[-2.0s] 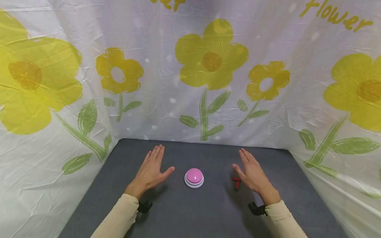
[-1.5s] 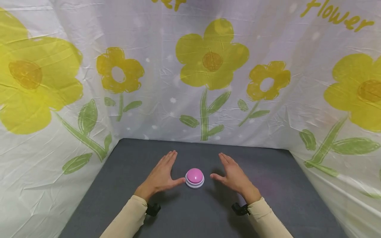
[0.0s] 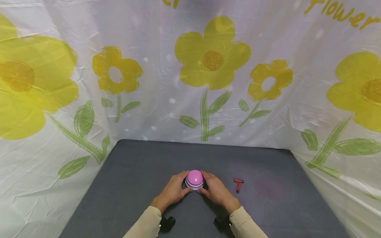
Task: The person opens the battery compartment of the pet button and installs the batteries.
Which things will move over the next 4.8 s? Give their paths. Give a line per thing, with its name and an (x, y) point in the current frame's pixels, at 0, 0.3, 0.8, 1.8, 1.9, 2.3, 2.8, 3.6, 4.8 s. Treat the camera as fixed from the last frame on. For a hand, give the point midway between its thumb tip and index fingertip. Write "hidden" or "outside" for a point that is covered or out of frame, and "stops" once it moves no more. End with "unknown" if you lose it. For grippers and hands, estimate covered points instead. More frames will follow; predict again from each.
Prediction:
pink and white pet button: (195, 180) (195, 179) (194, 173) (192, 169) (192, 169) (192, 173) (193, 177) (194, 179) (192, 180)
white battery cover: hidden hidden hidden (192, 166) (192, 165) (192, 168) (193, 173) stops
left hand: (188, 180) (188, 180) (185, 173) (182, 167) (182, 168) (182, 171) (183, 176) (185, 179) (185, 179)
right hand: (196, 181) (196, 179) (196, 173) (196, 171) (196, 170) (197, 174) (199, 180) (199, 173) (189, 173)

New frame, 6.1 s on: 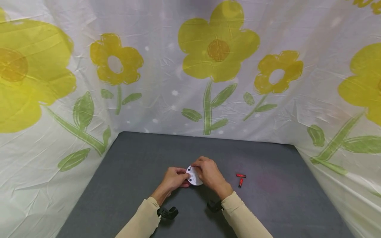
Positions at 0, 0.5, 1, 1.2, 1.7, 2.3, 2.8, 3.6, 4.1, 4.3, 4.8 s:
white battery cover: (194, 170) (202, 164) (234, 161) (244, 165) (254, 174) (256, 177) hidden hidden hidden hidden (259, 180)
red battery: (241, 175) (241, 175) (241, 175) (241, 175) (241, 175) (241, 175) (241, 175) (239, 176) (237, 172) (233, 168) (216, 162)
right hand: (189, 167) (200, 161) (231, 158) (241, 162) (252, 170) (253, 175) (248, 170) (237, 176) (234, 173) (230, 169) (213, 162)

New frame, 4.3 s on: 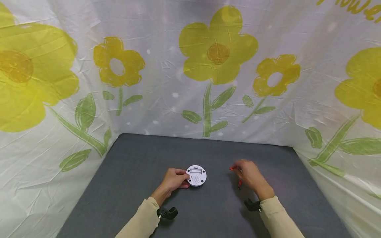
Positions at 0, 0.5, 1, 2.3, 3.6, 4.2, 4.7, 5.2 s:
red battery: (233, 169) (216, 163) (202, 166) (196, 169) stops
right hand: (229, 170) (212, 164) (199, 166) (193, 170) (200, 167) (199, 170) stops

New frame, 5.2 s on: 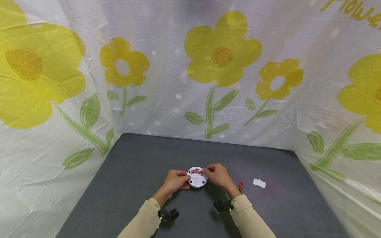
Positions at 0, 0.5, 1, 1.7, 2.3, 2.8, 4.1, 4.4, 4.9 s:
right hand: (199, 172) (199, 172) (200, 173) (200, 173) (200, 172) (203, 171) (224, 173) (227, 175) (233, 181)

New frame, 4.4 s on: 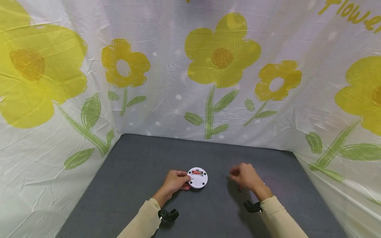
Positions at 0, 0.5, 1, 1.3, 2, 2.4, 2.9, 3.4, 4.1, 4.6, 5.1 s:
red battery: (240, 189) (240, 189) hidden hidden hidden (233, 183) (226, 177) (216, 172) (203, 171) (196, 172) (194, 173)
right hand: (227, 175) (233, 181) (235, 184) (235, 186) (235, 187) (231, 184) (222, 178) (212, 173) (200, 171) (193, 172) (190, 172)

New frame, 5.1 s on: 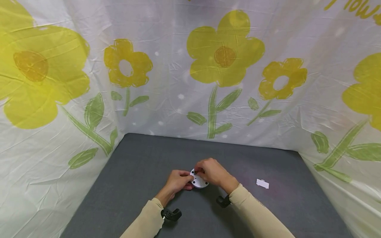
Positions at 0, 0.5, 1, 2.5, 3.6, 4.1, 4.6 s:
right hand: (193, 172) (193, 172) (195, 173) (196, 174) (198, 174) (201, 171) (218, 170)

